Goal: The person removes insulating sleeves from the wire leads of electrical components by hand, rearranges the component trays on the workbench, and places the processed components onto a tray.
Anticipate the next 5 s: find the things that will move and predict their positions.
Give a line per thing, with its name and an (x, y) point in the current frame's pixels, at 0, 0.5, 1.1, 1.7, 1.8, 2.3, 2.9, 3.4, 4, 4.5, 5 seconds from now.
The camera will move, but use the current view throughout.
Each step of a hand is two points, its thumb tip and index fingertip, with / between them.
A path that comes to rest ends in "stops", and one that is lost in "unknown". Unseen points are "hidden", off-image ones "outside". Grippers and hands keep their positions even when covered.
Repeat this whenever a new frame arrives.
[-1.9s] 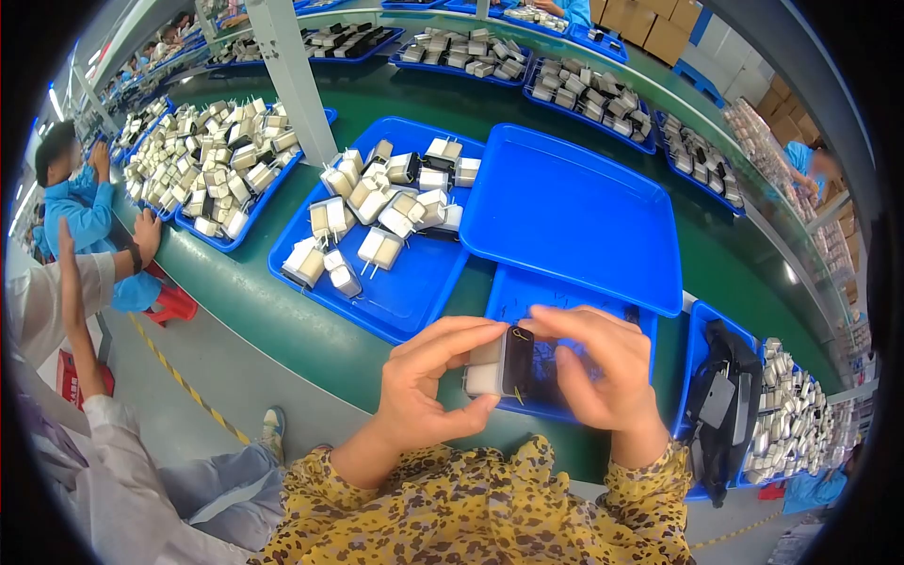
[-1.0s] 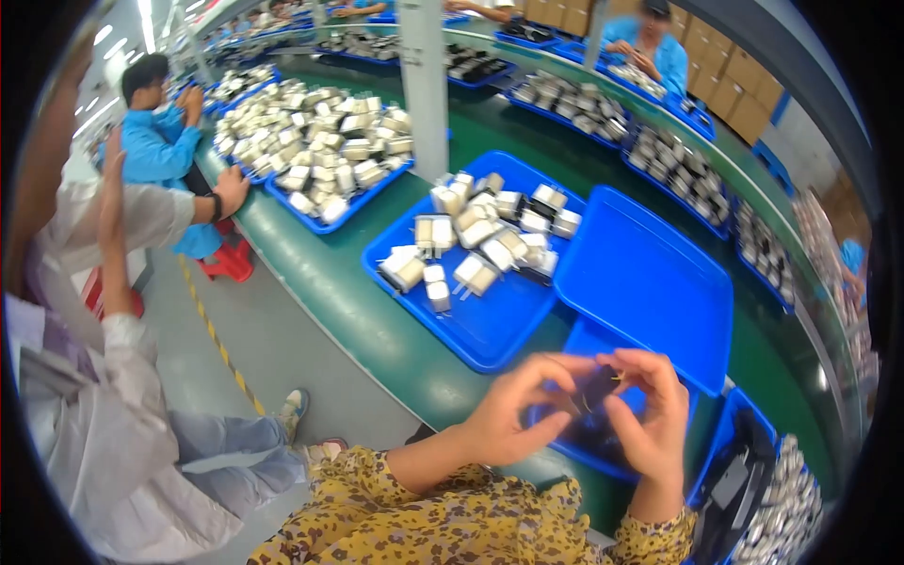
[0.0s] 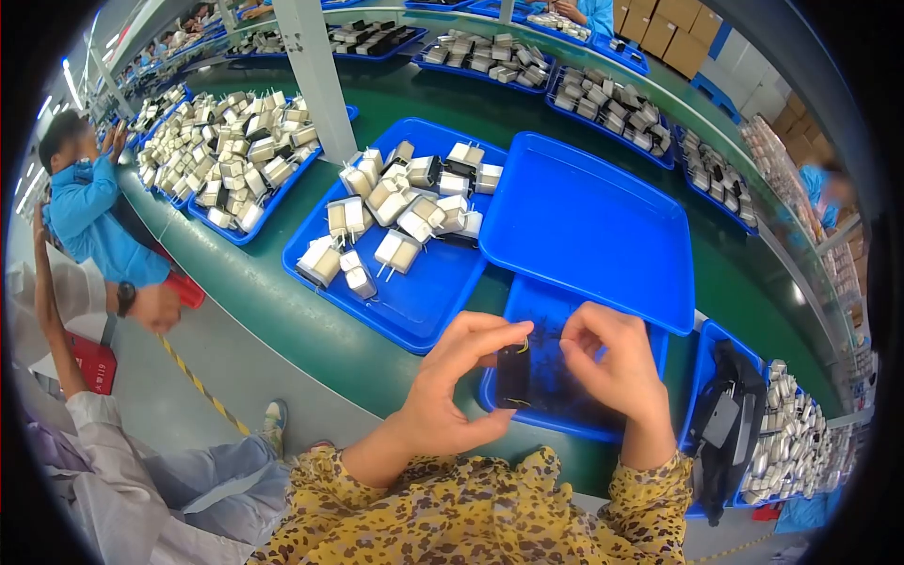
white block capacitor with black base and wire leads: (513, 374) (546, 390) (548, 395) (537, 387) (535, 388) (533, 388) (532, 389) (533, 389) (528, 384) stops
left hand: (510, 404)/(526, 325) (528, 414)/(556, 343) (528, 417)/(558, 352) (521, 409)/(542, 340) (521, 408)/(542, 340) (518, 408)/(539, 341) (518, 415)/(543, 344) (519, 411)/(539, 344) (516, 407)/(536, 339) (516, 392)/(528, 335) (516, 391)/(524, 333)
right hand: (568, 346)/(574, 342) (581, 343)/(580, 340) (593, 353)/(593, 350) (582, 355)/(583, 351) (581, 352)/(583, 348) (581, 353)/(581, 350) (573, 338)/(564, 338) (567, 333)/(559, 336) (553, 350)/(552, 346) (535, 363)/(548, 357) (542, 364)/(548, 359)

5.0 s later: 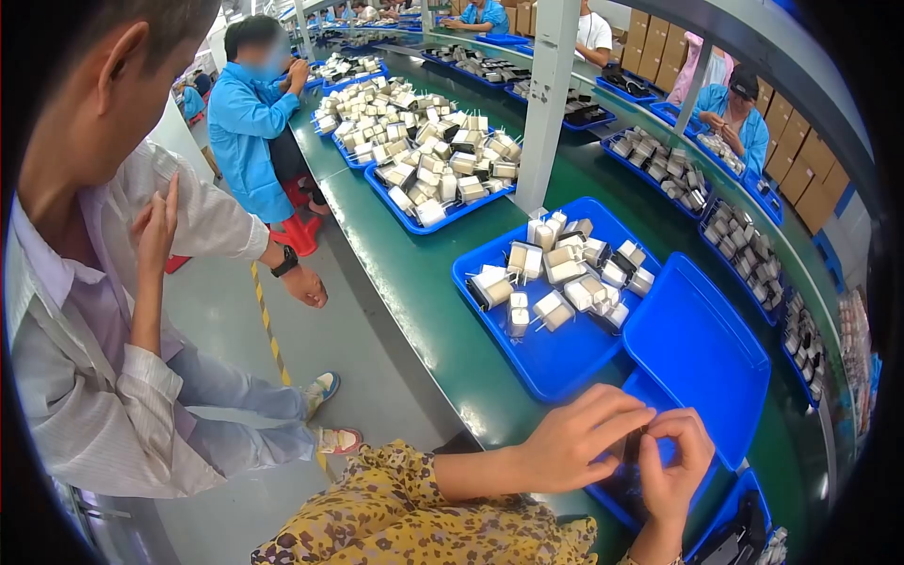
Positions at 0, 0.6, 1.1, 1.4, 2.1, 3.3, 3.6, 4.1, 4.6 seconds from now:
white block capacitor with black base and wire leads: (630, 445) (633, 434) (633, 438) (633, 439) (634, 439) (636, 409) (694, 354) (683, 349) (683, 349)
white block capacitor with black base and wire leads: (518, 314) (518, 314) (518, 314) (518, 314) (518, 314) (518, 314) (526, 319) (541, 328) (562, 356)
left hand: (613, 454)/(650, 409) (615, 449)/(653, 398) (618, 449)/(651, 413) (618, 451)/(651, 415) (617, 448)/(654, 410) (620, 429)/(644, 375) (571, 350)/(568, 298) (553, 348)/(545, 301) (561, 374)/(567, 331)
right hand: (645, 439)/(653, 435) (649, 434)/(656, 432) (645, 435)/(654, 434) (647, 440)/(657, 436) (646, 437)/(653, 432) (630, 433)/(645, 399) (699, 361)/(712, 336) (656, 434)/(662, 413) (609, 460)/(613, 454)

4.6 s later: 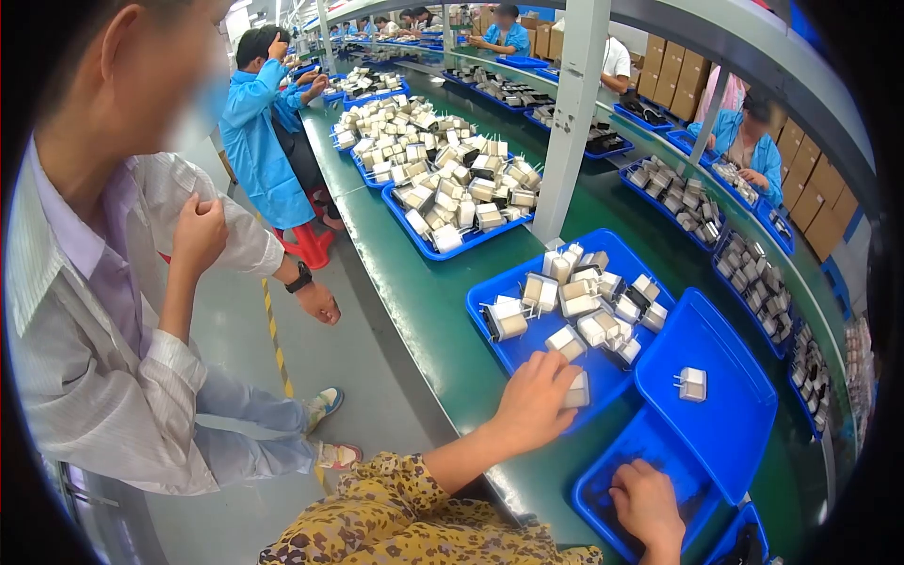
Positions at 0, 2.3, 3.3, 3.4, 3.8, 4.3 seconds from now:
white block capacitor with black base and wire leads: (572, 390) (639, 500) (637, 491) (636, 490) (633, 488) (629, 480)
left hand: (571, 409)/(580, 366) (613, 515)/(661, 469) (615, 506)/(661, 466) (615, 502)/(662, 463) (612, 498)/(658, 464) (610, 490)/(643, 456)
right hand: (613, 495)/(617, 488) (684, 469)/(682, 454) (653, 483)/(666, 459) (653, 481)/(665, 459) (655, 482)/(662, 480) (644, 486)/(654, 473)

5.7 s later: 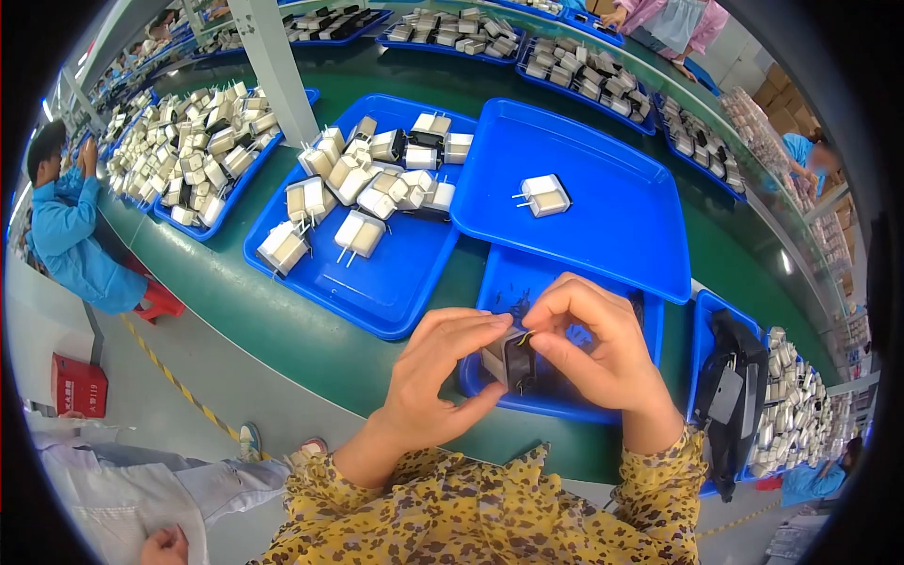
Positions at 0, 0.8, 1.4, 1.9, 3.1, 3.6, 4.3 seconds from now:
white block capacitor with black base and wire leads: (508, 360) (502, 367) (513, 357) (524, 358) (528, 367) stops
left hand: (499, 385)/(504, 324) (489, 384)/(509, 321) (505, 386)/(501, 317) (514, 389)/(511, 319) stops
right hand: (535, 335)/(538, 328) (523, 364)/(523, 353) (515, 364)/(515, 348) (561, 319)/(561, 305) (563, 315)/(556, 304) stops

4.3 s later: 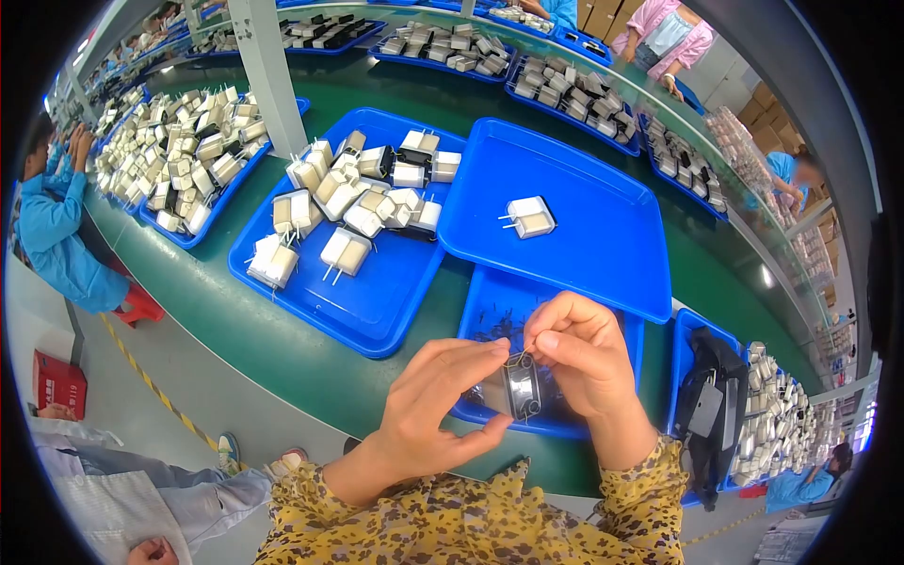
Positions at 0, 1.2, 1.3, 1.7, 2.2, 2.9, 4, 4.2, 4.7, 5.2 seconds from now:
white block capacitor with black base and wire leads: (511, 387) (497, 397) (496, 401) (482, 385) (502, 318) (565, 240) stops
white block capacitor with black base and wire leads: (346, 251) (346, 251) (346, 251) (346, 251) (346, 251) (368, 274) (452, 382) (467, 392) (472, 400) (464, 398)
left hand: (504, 413)/(503, 351) (488, 415)/(509, 363) (489, 417)/(511, 367) (480, 403)/(485, 354) (455, 367)/(437, 299) (374, 301)/(343, 268) (452, 406)/(446, 333) (465, 420)/(447, 343) (477, 433)/(450, 361) (453, 414)/(451, 366)
right hand: (544, 337)/(536, 328) (527, 366)/(530, 359) (528, 368)/(532, 364) (519, 375)/(502, 350) (513, 329)/(522, 277) (511, 353)/(506, 329) (524, 349)/(524, 338) (484, 367)/(486, 350) (474, 375)/(474, 370) (486, 357)/(492, 351)

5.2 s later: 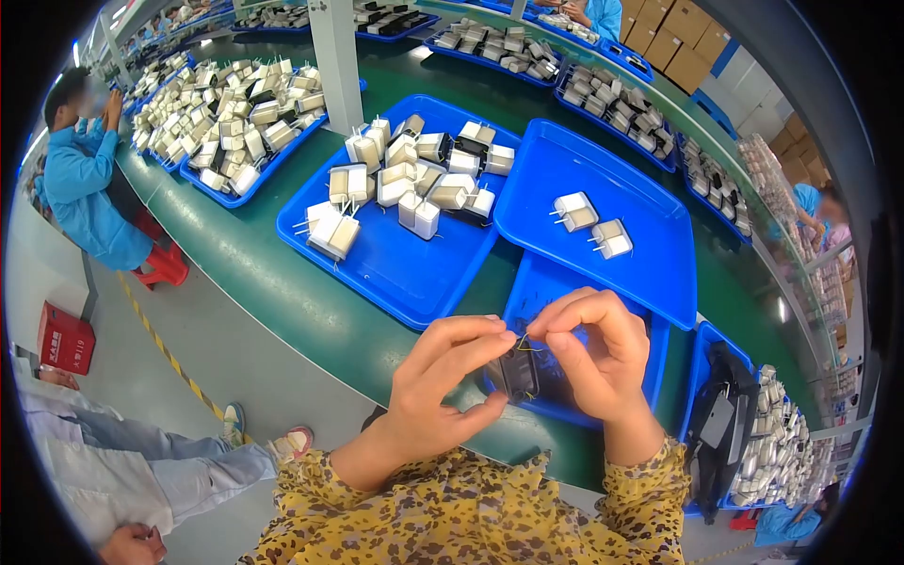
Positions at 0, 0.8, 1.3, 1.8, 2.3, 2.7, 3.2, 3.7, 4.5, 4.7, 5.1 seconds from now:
white block capacitor with black base and wire leads: (514, 371) (528, 371) (530, 372) (523, 371) (507, 363) (520, 371) (503, 350) (500, 342) (535, 379) (546, 383) (560, 392)
left hand: (501, 387)/(513, 335) (506, 386)/(531, 339) (509, 387)/(533, 343) (507, 391)/(534, 334) (499, 388)/(515, 333) (505, 392)/(532, 343) (502, 375)/(489, 328) (503, 374)/(483, 321) (544, 399)/(536, 349) (545, 409)/(563, 346) (554, 409)/(577, 358)
right hand: (546, 329)/(552, 324) (553, 317)/(551, 301) (553, 323)/(554, 308) (546, 336)/(550, 316) (558, 336)/(558, 317) (560, 341)/(566, 335) (557, 342)/(534, 319) (530, 360)/(528, 304) (570, 374)/(570, 364) (586, 362)/(584, 352) (609, 350)/(611, 335)

